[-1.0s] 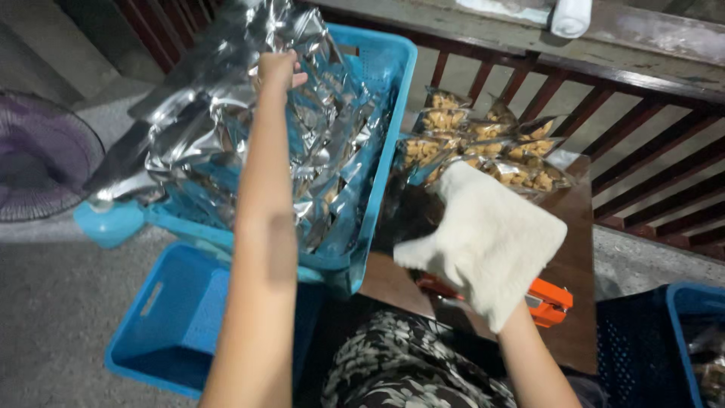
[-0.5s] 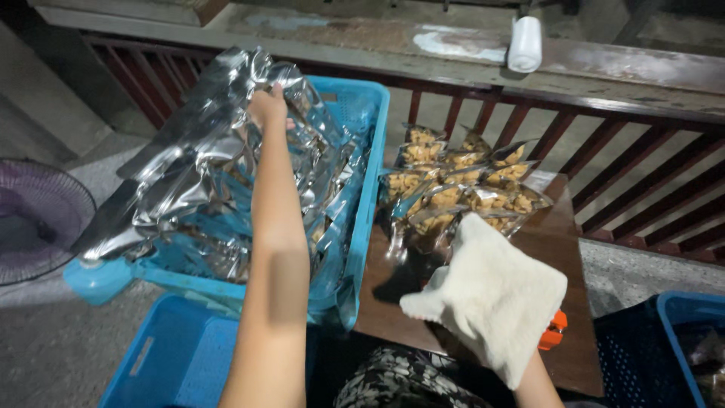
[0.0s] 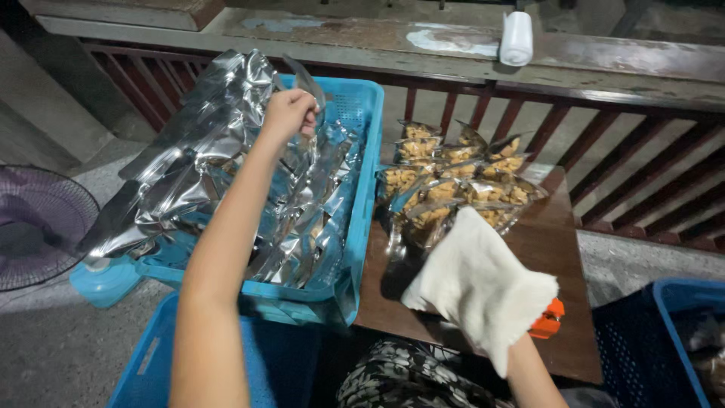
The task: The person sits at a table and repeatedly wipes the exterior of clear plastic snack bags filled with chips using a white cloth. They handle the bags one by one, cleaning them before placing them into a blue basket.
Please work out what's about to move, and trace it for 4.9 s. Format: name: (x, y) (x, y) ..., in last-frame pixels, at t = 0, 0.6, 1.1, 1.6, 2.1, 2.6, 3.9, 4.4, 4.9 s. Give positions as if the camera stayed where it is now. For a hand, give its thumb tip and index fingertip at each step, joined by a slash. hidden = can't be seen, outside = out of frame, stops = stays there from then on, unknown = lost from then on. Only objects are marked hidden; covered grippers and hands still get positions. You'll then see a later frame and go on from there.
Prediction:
white cloth: (480, 286) (531, 347) (559, 384) (600, 351) (534, 350) (556, 347) (528, 343) (573, 372) (509, 328)
clear foil-backed snack bag: (306, 100) (501, 302) (492, 379) (488, 374) (497, 386) (493, 376) (472, 367) (525, 322) (494, 263)
left hand: (313, 102)/(315, 110) (546, 349)/(536, 328) (514, 296)/(507, 311) (520, 306)/(518, 308) (503, 304)/(524, 304) (500, 299)/(519, 297) (503, 288)/(511, 288) (500, 249)/(504, 247) (490, 257)/(497, 248)
right hand: (465, 253)/(463, 232) (526, 323)/(528, 284) (555, 347)/(561, 326) (561, 361)/(577, 329) (536, 344)/(517, 326) (562, 359)/(563, 325) (541, 315)/(536, 292) (587, 301)/(560, 314) (498, 347)/(501, 310)

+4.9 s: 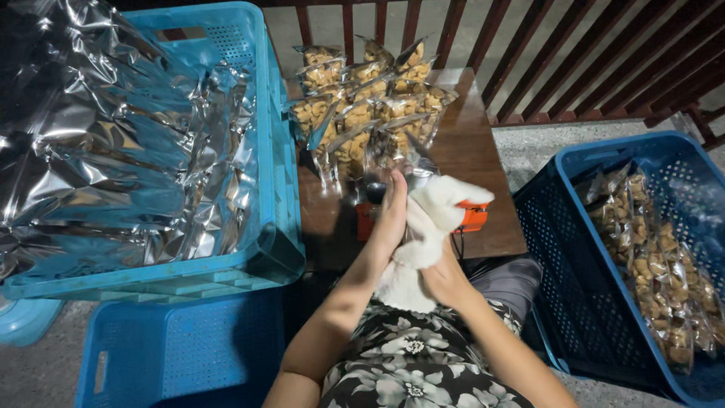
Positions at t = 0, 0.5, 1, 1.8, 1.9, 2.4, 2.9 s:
white cloth: (426, 232) (423, 218) (449, 248) (434, 253) (431, 269) (534, 220) (524, 165)
clear foil-backed snack bag: (402, 176) (384, 177) (405, 182) (392, 191) (382, 186) (474, 223) (500, 139)
left hand: (397, 171)/(404, 160) (372, 188)/(387, 176) (373, 179)/(366, 170) (368, 209)/(377, 174) (349, 183)/(373, 159) (469, 195)/(480, 174) (479, 117)/(491, 102)
right hand: (420, 252)/(416, 218) (394, 219)/(404, 194) (441, 250)/(449, 224) (398, 262)/(398, 233) (397, 277)/(393, 247) (523, 205)/(533, 182) (549, 127)/(559, 121)

